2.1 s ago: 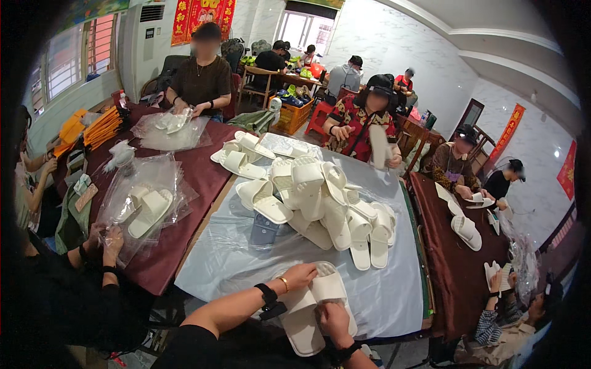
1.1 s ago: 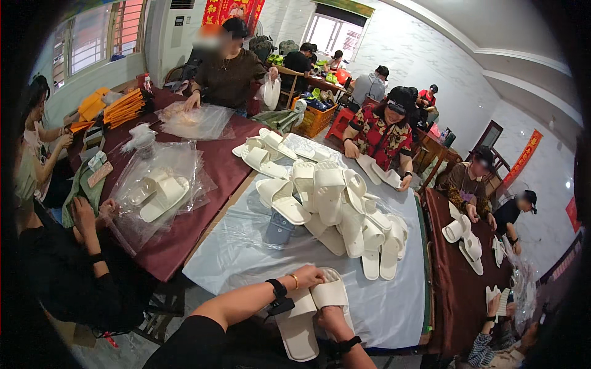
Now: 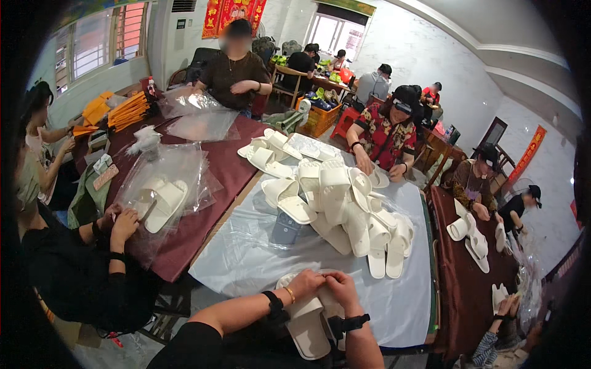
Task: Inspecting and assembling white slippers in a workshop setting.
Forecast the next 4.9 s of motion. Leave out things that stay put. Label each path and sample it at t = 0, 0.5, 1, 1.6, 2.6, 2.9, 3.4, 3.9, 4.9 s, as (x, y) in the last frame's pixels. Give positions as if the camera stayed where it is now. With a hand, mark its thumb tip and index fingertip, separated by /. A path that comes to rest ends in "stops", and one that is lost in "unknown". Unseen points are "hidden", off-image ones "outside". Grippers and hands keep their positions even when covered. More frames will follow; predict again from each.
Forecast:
left hand: (322, 286)/(321, 284) (325, 289)/(326, 285) (314, 277)/(318, 274) (313, 278)/(317, 275) (317, 280)/(319, 278) stops

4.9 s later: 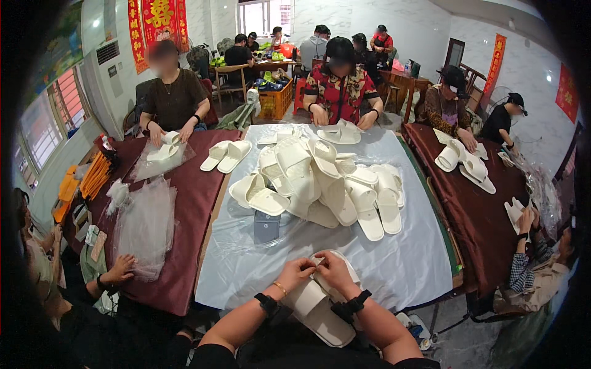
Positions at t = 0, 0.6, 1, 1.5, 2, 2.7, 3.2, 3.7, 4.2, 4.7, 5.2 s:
pair of white slippers: (321, 301) (323, 300) (323, 305) (326, 298) (326, 298) (332, 288) (369, 183) (392, 185) stops
left hand: (315, 268)/(314, 266) (313, 265)/(313, 263) (316, 271)/(313, 267) (293, 258)/(285, 242) (276, 254)/(263, 237) (268, 255)/(254, 240) (266, 249)/(260, 246) (245, 230)/(244, 224) (237, 213)/(237, 215) (308, 290)/(307, 288) (266, 266)/(268, 259)
right hand: (319, 267)/(316, 257) (316, 265)/(316, 254) (316, 268)/(314, 259) (343, 261)/(347, 251) (337, 307)/(346, 293) (343, 294)/(344, 288) (374, 194)/(377, 190) (364, 280)/(364, 279) (365, 281)/(365, 279) (312, 284)/(306, 277) (399, 270)/(392, 270)

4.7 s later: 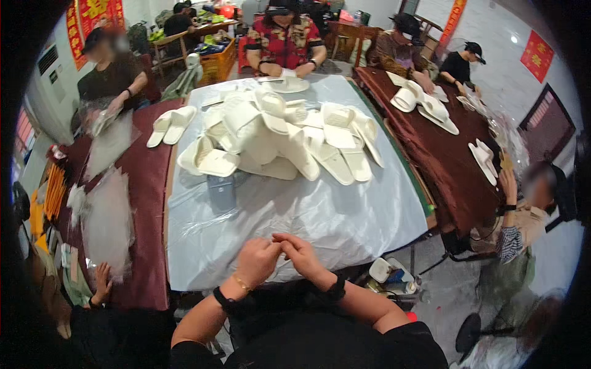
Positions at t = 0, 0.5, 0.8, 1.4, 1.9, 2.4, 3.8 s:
pair of white slippers: (349, 127) (349, 127) (349, 127) (339, 125) (342, 123) (342, 122) (137, 173)
left hand: (280, 250)/(278, 249) (232, 233)/(232, 225) (247, 236)/(246, 226) (263, 243)/(256, 231) (271, 238)/(263, 229) stops
right hand: (283, 243)/(275, 237) (371, 215)/(363, 216) (380, 196)/(374, 196) (350, 123)/(352, 127) (349, 125)/(354, 129) (350, 126)/(355, 127) (215, 113)/(213, 109)

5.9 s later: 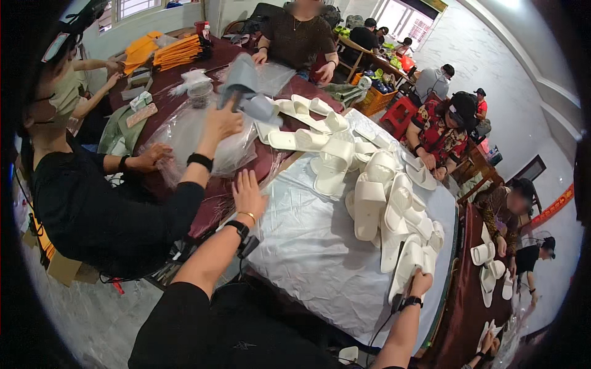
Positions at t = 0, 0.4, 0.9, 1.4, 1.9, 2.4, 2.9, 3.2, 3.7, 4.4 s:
pair of white slippers: (413, 268) (412, 289) (418, 286) (373, 152) (311, 153) stops
pair of white slippers: (399, 235) (399, 235) (399, 235) (399, 235) (394, 245) (394, 237) (394, 236) (412, 236) (316, 160) (316, 160)
pair of white slippers: (379, 203) (379, 203) (379, 203) (379, 203) (379, 203) (379, 203) (379, 203) (379, 203) (379, 203) (378, 173)
left hand: (263, 191)/(253, 174) (271, 196)/(270, 194) (313, 248)/(317, 243) stops
right hand: (419, 269)/(420, 277) (420, 288)/(421, 292) (430, 287)/(432, 289) (400, 160)/(408, 159) (406, 239)/(414, 240) (407, 242)/(417, 232) (401, 241)/(402, 240) (422, 236)/(421, 238) (369, 195)/(384, 187) (402, 160)/(404, 160)

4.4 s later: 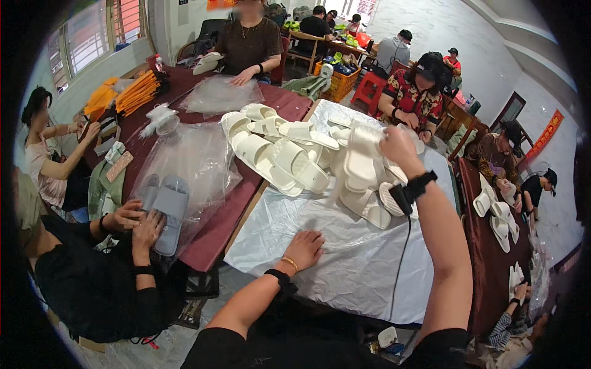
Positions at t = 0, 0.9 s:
pair of white slippers: (363, 159) (343, 128)
right hand: (383, 139)/(384, 137) (395, 211)/(399, 202)

